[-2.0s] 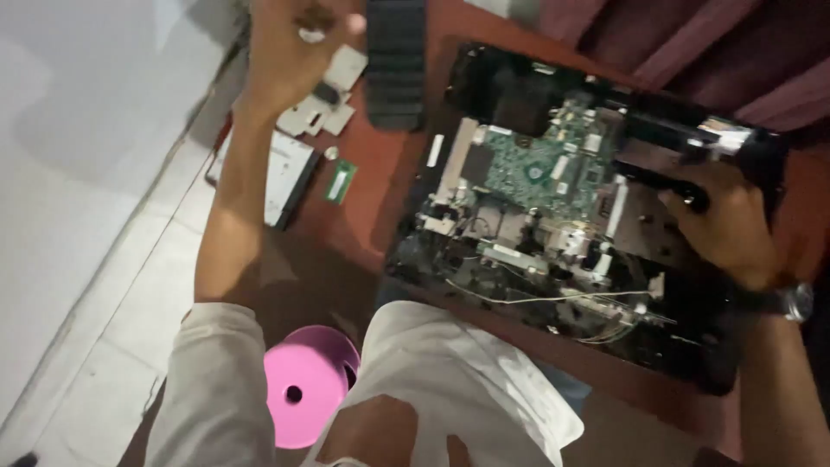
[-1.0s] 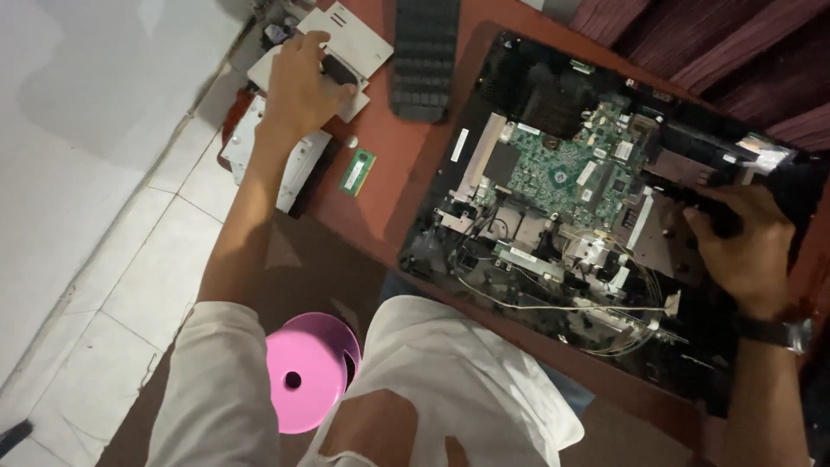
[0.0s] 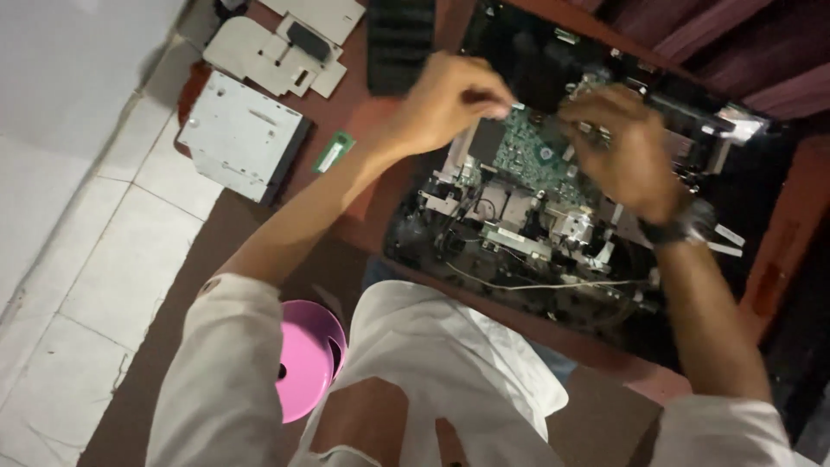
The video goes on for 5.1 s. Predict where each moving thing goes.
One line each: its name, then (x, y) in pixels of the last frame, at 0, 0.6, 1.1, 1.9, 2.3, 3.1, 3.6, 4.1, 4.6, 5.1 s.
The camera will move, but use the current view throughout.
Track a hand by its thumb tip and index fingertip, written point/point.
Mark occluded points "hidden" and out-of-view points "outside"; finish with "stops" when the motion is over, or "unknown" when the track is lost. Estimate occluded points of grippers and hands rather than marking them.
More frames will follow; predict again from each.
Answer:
silver coin cell battery: (515, 106) (536, 114) (535, 116) (532, 118) (531, 116) (535, 120) hidden hidden hidden (536, 116)
left hand: (510, 112)/(511, 111) (537, 114)/(532, 126) (528, 120)/(540, 116) (528, 131)/(551, 98) (531, 127)/(550, 102) (533, 126)/(551, 110) (533, 127)/(545, 108) (534, 127)/(525, 131) (537, 121)/(533, 123) (338, 156)/(316, 134)
right hand: (562, 127)/(558, 116) (529, 122)/(540, 109) (539, 118)/(545, 113) (532, 129)/(549, 117) (554, 127)/(549, 135) (556, 125)/(547, 133) (555, 124)/(545, 133) (573, 131)/(564, 136) (563, 123)/(556, 135) (565, 117)/(557, 108)

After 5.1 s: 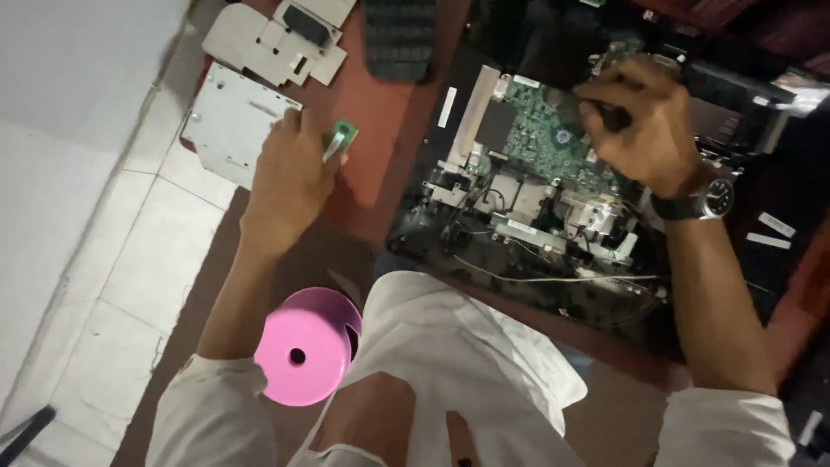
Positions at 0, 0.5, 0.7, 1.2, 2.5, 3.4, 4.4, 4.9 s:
green RAM module: (337, 143) (359, 123) (495, 109) (585, 150) (593, 144) (596, 144) (590, 149) (590, 149)
left hand: (342, 152)/(318, 130) (358, 138)/(358, 88) (504, 132)/(513, 92) (583, 147)/(605, 127) (599, 156)/(596, 125) (580, 155)/(578, 127) outside (322, 51)/outside
right hand: (586, 100)/(578, 91) (626, 172)/(596, 139) (630, 163)/(610, 160) (639, 163)/(624, 173) (636, 148)/(623, 167) (646, 136)/(635, 128) (632, 140)/(632, 127) (644, 142)/(645, 129)

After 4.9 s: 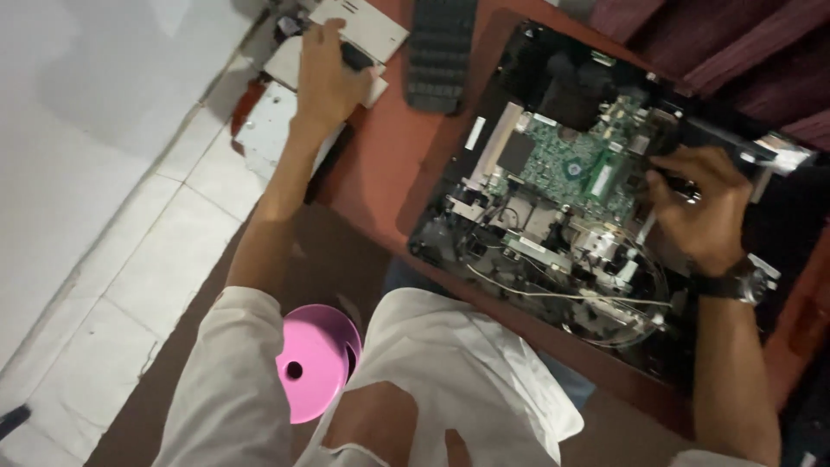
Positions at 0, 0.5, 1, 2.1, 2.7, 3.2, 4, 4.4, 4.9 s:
grey metal heatsink plate with black pad: (345, 54) (535, 60) (585, 126) (586, 131) (583, 135) (586, 135) (584, 135) (585, 136) (604, 139)
left hand: (374, 72)/(344, 24) (519, 106)/(541, 39) (568, 176)/(618, 106) (532, 117)/(560, 89) (533, 172)/(563, 107) (534, 172)/(560, 107) (534, 172)/(561, 105) (533, 170)/(560, 106) (579, 179)/(606, 146)
right hand: (653, 172)/(654, 160) (704, 153)/(723, 125) (567, 180)/(599, 122) (572, 172)/(593, 136) (565, 179)/(588, 143) (570, 177)/(593, 139) (567, 178)/(585, 140) (570, 178)/(586, 140) (683, 171)/(715, 132)

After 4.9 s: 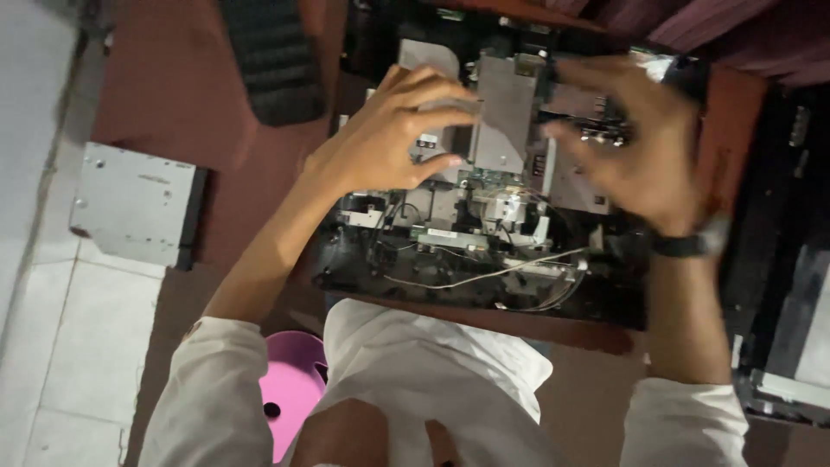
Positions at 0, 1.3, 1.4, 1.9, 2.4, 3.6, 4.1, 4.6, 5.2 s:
grey metal heatsink plate with black pad: (469, 114) (468, 104) (464, 103) (461, 101) (459, 102) (434, 109) stops
long orange-handled screwdriver: hidden (703, 29) (600, 20) (558, 27) (548, 55) outside (521, 15) outside outside
left hand: (460, 161)/(475, 120) (465, 179)/(461, 151) (470, 187)/(463, 149) (475, 195)/(464, 151) (472, 195)/(465, 148) (535, 22)/outside (542, 39)/outside (521, 18)/outside (532, 23)/outside
right hand: (551, 132)/(569, 82) (749, 18)/(653, 13) (639, 15)/outside (576, 6)/outside (562, 55)/outside unknown

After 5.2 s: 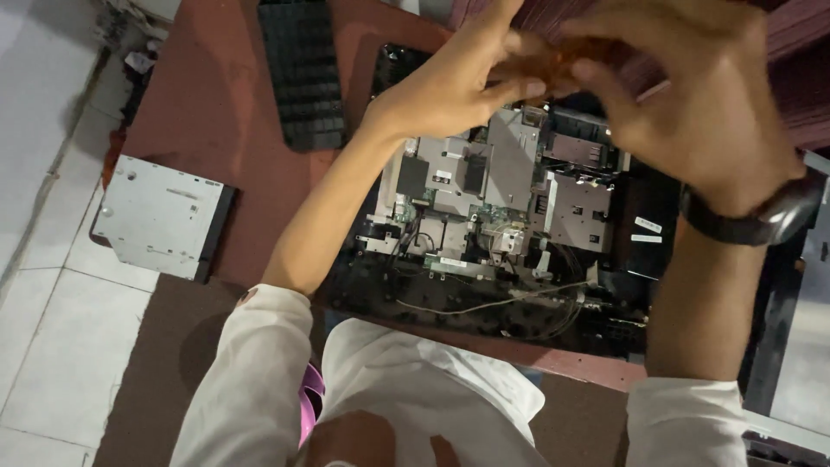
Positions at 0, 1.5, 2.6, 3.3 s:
long orange-handled screwdriver: (551, 71) (544, 63) (566, 132) (565, 140)
left hand: (548, 87)/outside (556, 103)/(547, 25) (493, 189)/(492, 188) (492, 189)/(493, 185)
right hand: (573, 51)/(574, 30) (541, 67)/(565, 16) (587, 124)/(629, 76) (588, 132)/(633, 87)

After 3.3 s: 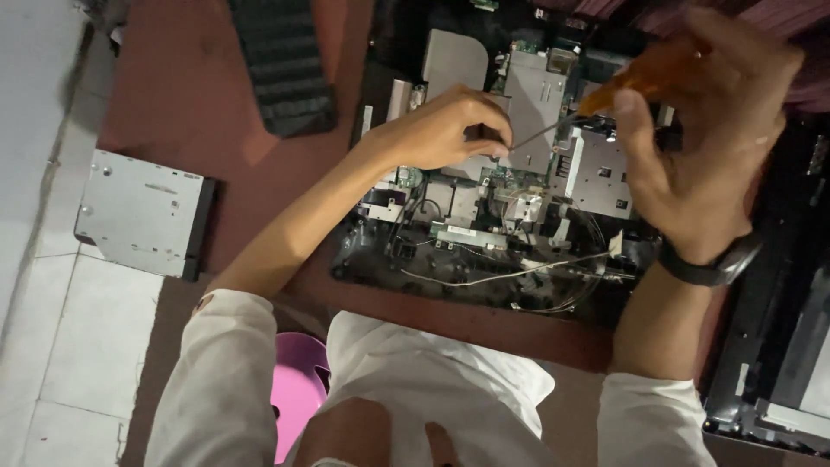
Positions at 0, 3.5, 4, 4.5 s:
long orange-handled screwdriver: (597, 102) (577, 83) (590, 98) (573, 97)
left hand: (507, 159)/(509, 155) (603, 142)/(607, 15) (607, 139)/(620, 67) (581, 141)/outside

